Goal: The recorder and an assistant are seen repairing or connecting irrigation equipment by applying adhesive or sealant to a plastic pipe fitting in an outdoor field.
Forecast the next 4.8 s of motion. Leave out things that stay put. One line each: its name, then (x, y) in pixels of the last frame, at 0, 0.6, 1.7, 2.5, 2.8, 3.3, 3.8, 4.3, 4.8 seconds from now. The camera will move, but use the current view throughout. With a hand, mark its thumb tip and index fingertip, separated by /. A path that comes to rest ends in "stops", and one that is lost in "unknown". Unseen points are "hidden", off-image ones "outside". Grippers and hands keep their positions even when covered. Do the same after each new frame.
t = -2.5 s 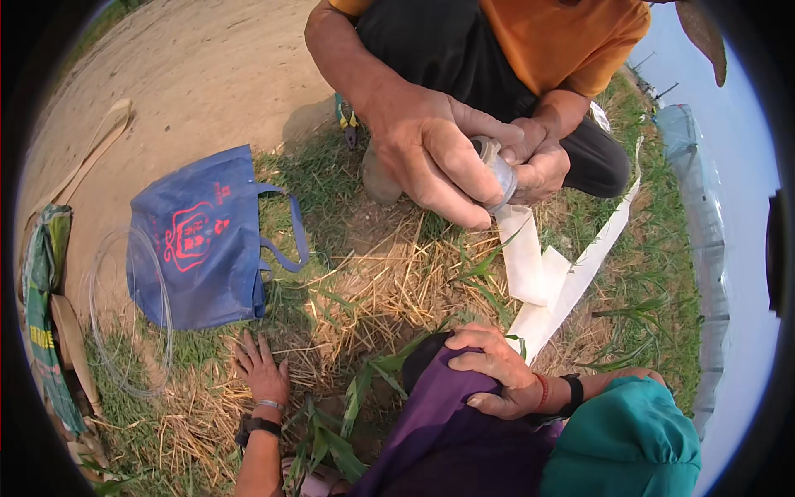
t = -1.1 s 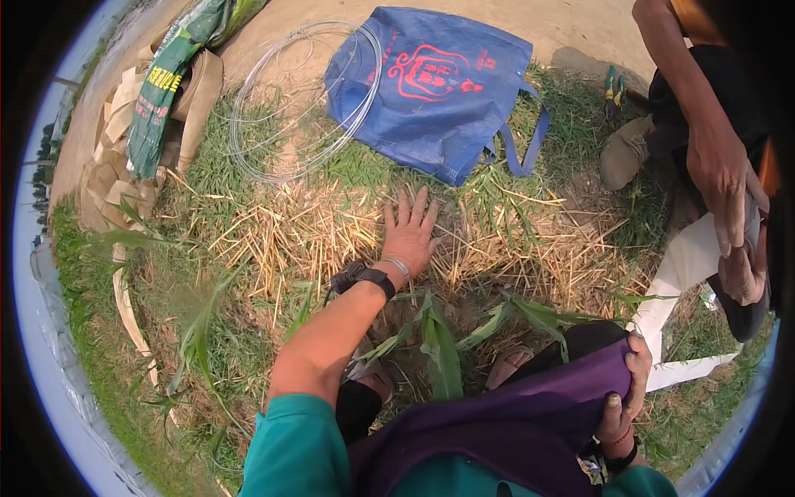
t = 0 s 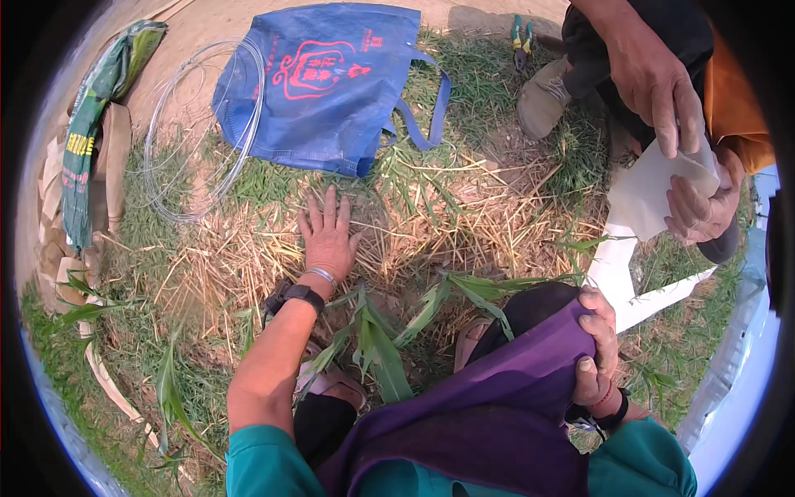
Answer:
right hand: (580, 359)/(579, 320) (560, 357)/(559, 318) (564, 359)/(562, 320) (563, 358)/(563, 322) (560, 357)/(561, 321) (559, 356)/(559, 318) (556, 355)/(558, 316) (630, 247)/(577, 230) (467, 168)/(462, 142)

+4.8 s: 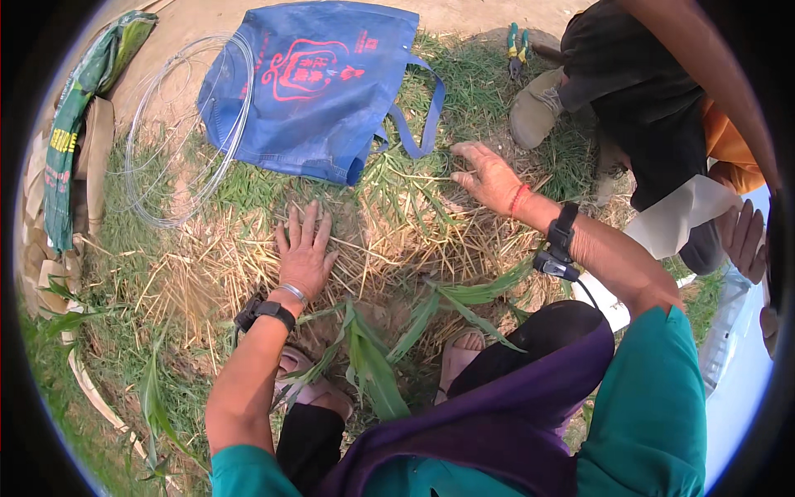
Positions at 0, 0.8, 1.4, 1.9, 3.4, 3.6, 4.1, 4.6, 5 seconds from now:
left hand: (334, 252)/(326, 214) (316, 237)/(298, 212) (312, 252)/(295, 217) outside outside unknown
right hand: (458, 177)/(454, 150) (474, 160)/(471, 131) (473, 162)/(471, 135) (477, 151)/(476, 121) outside unknown

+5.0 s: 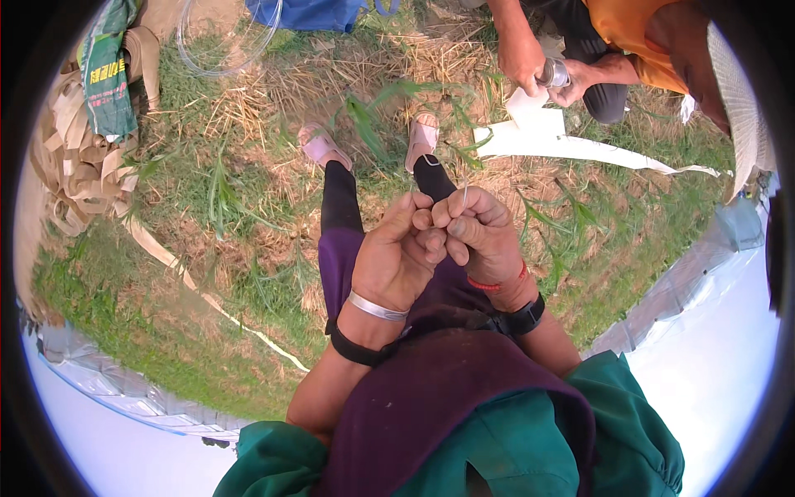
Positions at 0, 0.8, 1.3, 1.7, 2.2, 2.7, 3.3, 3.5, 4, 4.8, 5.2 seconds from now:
short bent wire loop: (441, 189) (465, 240) (509, 237) (461, 254) (470, 215) (500, 182) (470, 193) (469, 185) (466, 187) (455, 226) (430, 253)
left hand: (401, 196)/(423, 199) (414, 196)/(443, 201) (487, 185)/(501, 200) (446, 211)/(457, 223) (469, 174)/(471, 183) (493, 138)/(492, 138) (464, 167)/(467, 170) (466, 161)/(468, 164) (464, 162)/(467, 163) (444, 195)/(449, 198) (417, 222)/(424, 229)
right hand: (453, 222)/(451, 214) (516, 206)/(486, 216) (552, 222)/(524, 220) (501, 227)/(480, 223) (512, 198)/(490, 203) (530, 151)/(515, 159) (490, 182)/(479, 190) (491, 174)/(480, 185) (487, 180)/(476, 187) (481, 211)/(469, 220) (461, 234)/(448, 242)

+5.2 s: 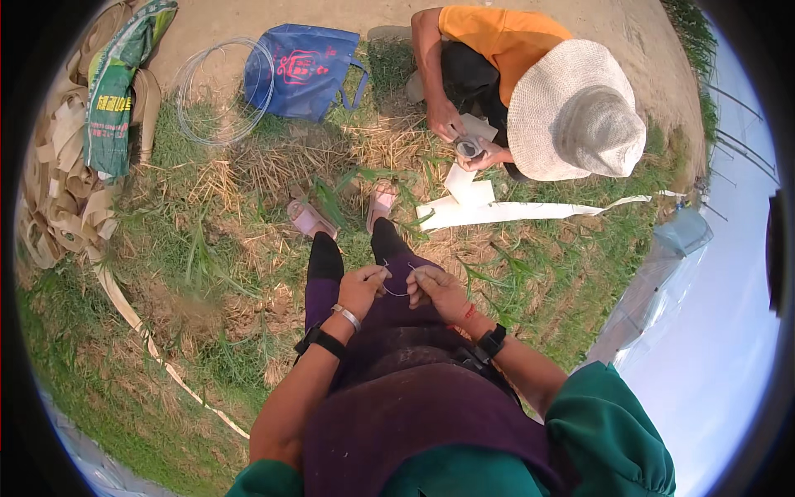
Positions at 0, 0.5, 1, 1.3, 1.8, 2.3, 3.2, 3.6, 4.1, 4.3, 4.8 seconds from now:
short bent wire loop: (396, 292) (399, 271) (442, 255) (448, 250) (449, 246) (456, 240) (468, 235) (477, 243) (477, 242) (479, 240) (463, 223)
left hand: (384, 271)/(389, 276) (393, 246)/(397, 251) (430, 234)/(434, 237) (437, 229)/(440, 233) (439, 225)/(442, 229) (446, 214)/(447, 213) (462, 213)/(460, 213) (470, 225)/(469, 223) (472, 226)/(470, 224) (475, 222)/(472, 221) (452, 208)/(452, 206)
right hand: (418, 273)/(409, 281) (426, 252)/(413, 259) (466, 236)/(453, 243) (473, 231)/(460, 237) (475, 227)/(463, 233) (475, 222)/(466, 226) (488, 223)/(480, 224) (496, 234)/(488, 236) (496, 236)/(488, 236) (497, 235)/(489, 235) (481, 219)/(476, 218)

